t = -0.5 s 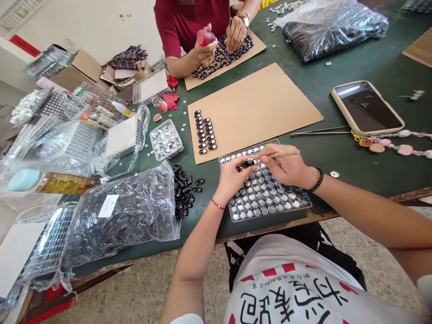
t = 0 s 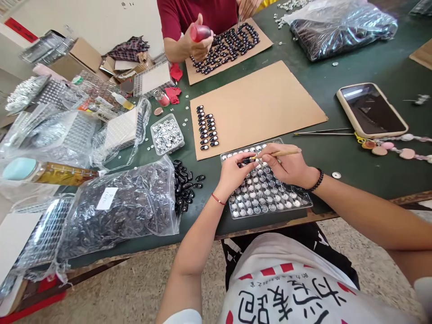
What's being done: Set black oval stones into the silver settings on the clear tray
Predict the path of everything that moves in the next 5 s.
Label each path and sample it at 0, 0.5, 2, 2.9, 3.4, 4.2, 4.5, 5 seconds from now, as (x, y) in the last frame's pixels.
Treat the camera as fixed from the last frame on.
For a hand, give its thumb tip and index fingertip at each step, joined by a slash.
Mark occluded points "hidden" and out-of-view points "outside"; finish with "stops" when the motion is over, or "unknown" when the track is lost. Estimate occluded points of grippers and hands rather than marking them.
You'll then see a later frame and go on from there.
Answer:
wooden rhinestone picker stick: (277, 154) (274, 157) (207, 108) (205, 116) (212, 97) (313, 175) (282, 149) (267, 161)
black oval piece: (246, 161) (244, 161) (209, 116) (208, 118) (208, 114) stops
black oval piece: hidden hidden (236, 155) (236, 156) (237, 160) (240, 166) (238, 162) (243, 165)
left hand: (257, 164)/(257, 155) (255, 162)/(257, 157) (236, 157)/(239, 150) (237, 157)/(240, 151) (233, 153)/(237, 150) (244, 150)/(246, 151) (251, 155)/(251, 155) (246, 153)/(245, 168)
right hand: (265, 158)/(259, 160) (261, 163)/(257, 165) (210, 114)/(210, 115) (205, 118)/(207, 120) (207, 103)/(212, 107) (301, 182)/(301, 191) (277, 154)/(269, 156) (268, 166)/(256, 167)

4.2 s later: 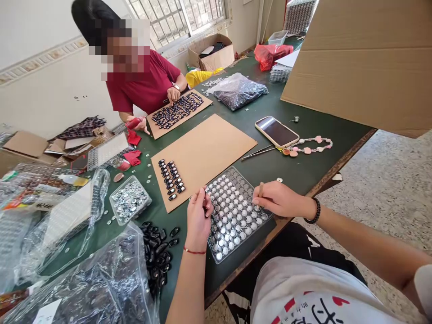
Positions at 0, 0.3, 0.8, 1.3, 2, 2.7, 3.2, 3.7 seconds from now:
wooden rhinestone picker stick: (261, 191) (228, 180) (222, 194) (232, 198) (223, 173) (226, 168) (230, 164) (232, 165)
black oval piece: (205, 206) (202, 203) (209, 204) (209, 206) (208, 203) (209, 202) (208, 203) (183, 203)
left hand: (204, 190)/(207, 190) (210, 193)/(213, 192) (206, 192)/(212, 205) (205, 192)/(213, 203) (216, 196)/(221, 208) (218, 194)/(219, 190) (219, 197)/(221, 193) (177, 195)/(185, 195)
right hand: (254, 201)/(261, 208) (224, 186)/(223, 189) (223, 198)/(216, 202) (226, 202)/(216, 203) (218, 183)/(217, 185) (220, 177)/(220, 179) (224, 174)/(223, 178) (225, 176)/(224, 179)

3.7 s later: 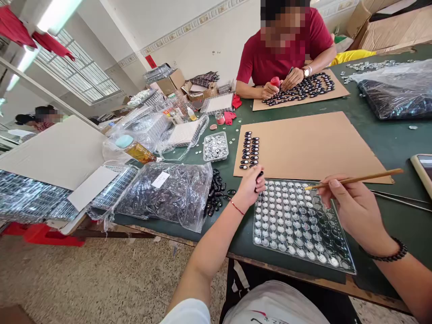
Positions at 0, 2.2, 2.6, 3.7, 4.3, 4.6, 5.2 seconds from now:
wooden rhinestone picker stick: (354, 179) hidden hidden hidden (260, 127) (255, 130) (318, 149)
black oval piece: (260, 175) hidden hidden hidden (257, 135) (254, 136) (258, 134)
black oval piece: hidden hidden hidden (265, 191) (272, 187) (270, 184) (272, 182)

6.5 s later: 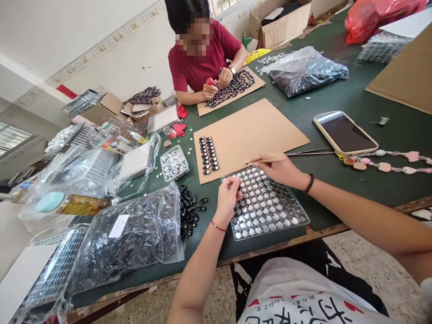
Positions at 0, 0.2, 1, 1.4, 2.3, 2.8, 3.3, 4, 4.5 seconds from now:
wooden rhinestone picker stick: (263, 161) (259, 168) (262, 175) (266, 166) (271, 160) (262, 177) (263, 179) (255, 185) (250, 173)
black oval piece: (235, 186) (235, 186) (229, 184) (226, 183) (231, 182) (239, 183) (240, 183) (235, 183) (242, 182)
left hand: (240, 177)/(241, 182) (244, 181)/(245, 177) (237, 177)/(240, 183) (236, 177)/(238, 174) (241, 181)/(240, 180) (246, 185)/(245, 178) (247, 187)/(247, 179) (240, 181)/(244, 179) (245, 182)/(245, 172)
right hand: (255, 163)/(250, 162) (252, 172)/(250, 172) (252, 179)/(250, 180) (256, 168)/(256, 174) (258, 165)/(257, 170) (253, 180)/(251, 182) (253, 182)/(251, 184) (251, 184)/(249, 187) (248, 184)/(246, 182)

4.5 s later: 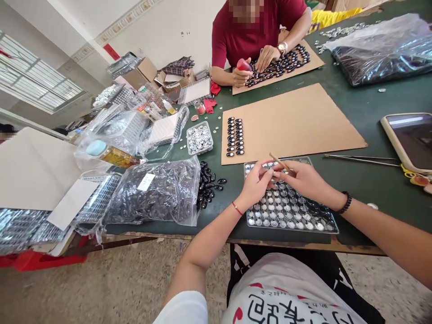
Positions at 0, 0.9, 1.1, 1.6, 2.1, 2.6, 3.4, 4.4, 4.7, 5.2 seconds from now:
wooden rhinestone picker stick: (281, 164) (262, 140) (250, 118) (235, 109) (290, 105) (317, 169) (328, 162) (314, 171) (304, 178) (300, 179)
black oval piece: (269, 172) (254, 150) (245, 130) (236, 119) stops
black oval piece: hidden hidden hidden (195, 179) (211, 172) (253, 161) (266, 177) (260, 176) (266, 176) (260, 171)
left hand: (275, 172)/(275, 162) (221, 182)/(222, 177) (214, 181)/(215, 180) (199, 180)/(202, 179) (210, 172)/(215, 169) (256, 157)/(258, 153) (281, 175)/(282, 168) (277, 174)/(275, 179) (280, 177)/(275, 173) (271, 170)/(272, 173)
right hand: (276, 175)/(273, 172) (257, 148)/(257, 147) (247, 130)/(247, 129) (238, 117)/(238, 118) (285, 105)/(275, 121) (310, 176)/(311, 184) (313, 166)/(303, 168) (303, 174)/(296, 170) (294, 180)/(288, 179) (291, 182)/(287, 180)

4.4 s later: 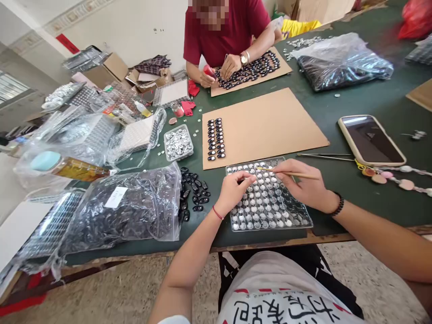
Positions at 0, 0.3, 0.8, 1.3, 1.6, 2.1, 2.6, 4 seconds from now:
wooden rhinestone picker stick: (289, 173) (281, 180) (278, 181) (295, 169) (289, 178) (280, 183) (277, 185) (229, 147)
black oval piece: (241, 180) (247, 180) (242, 176) (240, 179) (249, 181) (252, 181) (249, 181) (227, 156)
left hand: (257, 178)/(256, 182) (260, 180)/(256, 175) (251, 173)/(253, 176) (255, 178)/(251, 179) (260, 183)/(257, 179) (261, 186)/(261, 178) (259, 184)/(260, 179) (217, 169)/(211, 157)
right hand: (280, 176)/(274, 173) (273, 183)/(267, 182) (271, 185)/(266, 182) (281, 172)/(278, 170) (277, 182)/(271, 180) (272, 185)/(268, 185) (270, 185)/(267, 185) (230, 153)/(232, 154)

